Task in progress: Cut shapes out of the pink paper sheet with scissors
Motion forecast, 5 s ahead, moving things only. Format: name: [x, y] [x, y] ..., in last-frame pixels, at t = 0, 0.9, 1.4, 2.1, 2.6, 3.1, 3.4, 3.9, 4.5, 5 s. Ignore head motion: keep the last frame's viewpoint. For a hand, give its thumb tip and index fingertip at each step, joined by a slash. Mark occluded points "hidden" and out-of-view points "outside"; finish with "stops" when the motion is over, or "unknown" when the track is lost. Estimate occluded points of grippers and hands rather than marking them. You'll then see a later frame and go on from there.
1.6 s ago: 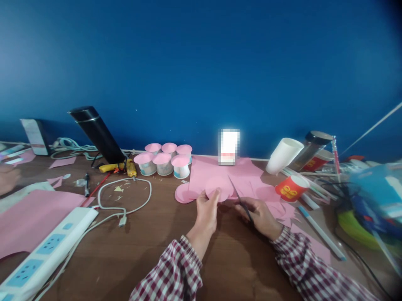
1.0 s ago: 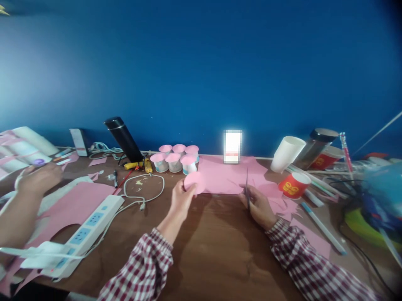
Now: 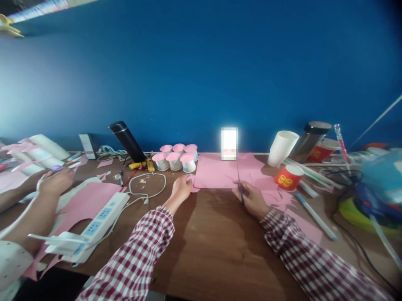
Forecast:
black-handled scissors: [241, 186] [230, 195] [225, 200] [225, 194] [230, 188] [222, 185] [214, 180] [220, 184] [218, 183] [216, 183]
pile of pink paper scraps: [271, 191] [271, 191] [271, 191] [271, 191] [271, 191] [271, 191] [271, 191] [270, 190] [261, 200] [272, 196]
left hand: [190, 180]/[191, 177] [196, 185]/[190, 174] [218, 195]/[217, 181] [225, 196]/[229, 185] [227, 190]/[231, 186] [224, 187]/[226, 193] [213, 180]/[216, 182] [220, 184]/[223, 183] [218, 183]/[221, 181] [217, 182]/[221, 182]
right hand: [233, 189]/[233, 184] [227, 201]/[227, 193] [224, 210]/[226, 199] [225, 205]/[226, 197] [232, 195]/[235, 198] [229, 199]/[227, 194] [234, 186]/[230, 180] [231, 189]/[229, 180] [253, 187]/[253, 179] [249, 190]/[239, 180]

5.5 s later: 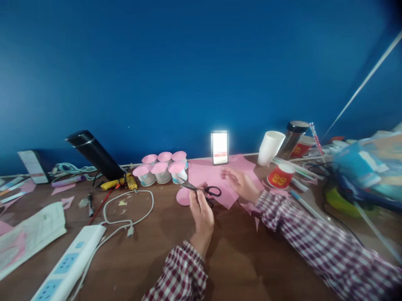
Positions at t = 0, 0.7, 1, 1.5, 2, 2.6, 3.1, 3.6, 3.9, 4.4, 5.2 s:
black-handled scissors: [201, 189] [210, 191] [210, 191] [210, 191] [207, 191] [202, 191] [204, 191] [203, 192] [203, 192] [204, 192] [227, 192]
pile of pink paper scraps: [280, 195] [286, 219] [283, 202] stops
left hand: [200, 190]/[204, 186] [209, 189]/[213, 188] stops
right hand: [227, 176]/[220, 171] [266, 195]/[263, 199] [249, 179]/[246, 180] [243, 186]/[241, 187] [229, 193]/[224, 196] [229, 170]/[228, 165] [249, 182]/[249, 187] [228, 182]/[227, 175] [235, 168]/[238, 161] [233, 170]/[235, 161] [234, 201]/[229, 203]

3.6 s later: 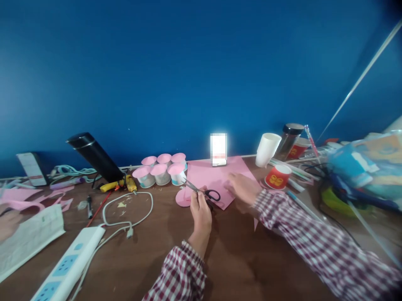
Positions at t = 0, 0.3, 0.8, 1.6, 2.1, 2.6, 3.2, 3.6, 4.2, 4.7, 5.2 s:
black-handled scissors: [202, 192] [203, 192] [203, 193] [225, 192] [245, 189] [250, 189] [250, 187] [250, 185] [235, 215] [256, 189] [243, 186]
pink paper square: [222, 189] [222, 189] [222, 189] [223, 188] [224, 188] [228, 187] [226, 183] [203, 173] [186, 183] [207, 186] [215, 188]
pink paper square: hidden hidden hidden hidden hidden [240, 206] [240, 206] [240, 206] [234, 199] [255, 203] [250, 196]
left hand: [201, 191]/[204, 187] [201, 191]/[205, 188] [202, 191]/[206, 188] [226, 197]/[229, 193] [219, 193]/[208, 185] [223, 196]/[211, 182] [211, 181]/[211, 180] [188, 178]/[185, 178] [173, 189]/[168, 192] [193, 189]/[188, 192] [200, 189]/[195, 193]
right hand: [227, 183]/[226, 176] [233, 169]/[236, 162] [232, 171]/[234, 163] [232, 201]/[228, 203] [241, 192]/[241, 192] [246, 189]/[245, 190] [249, 187]/[246, 179] [247, 187]/[241, 180] [244, 212]/[237, 213] [259, 189]/[249, 188] [242, 189]/[237, 182]

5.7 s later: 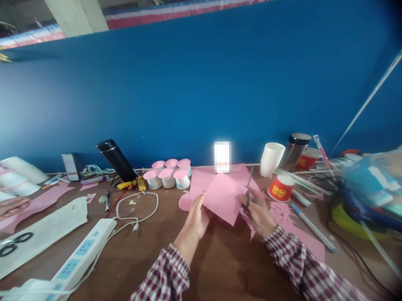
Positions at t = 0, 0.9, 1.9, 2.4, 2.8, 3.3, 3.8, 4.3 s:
black-handled scissors: [248, 192] [245, 193] [244, 201] [229, 209] stops
pink paper square: [224, 197] [211, 186] [209, 186] [207, 188] [206, 186] [212, 188] stops
right hand: [238, 197]/[242, 188] [235, 197]/[240, 190] [234, 205]/[239, 191] [225, 213]/[223, 207] stops

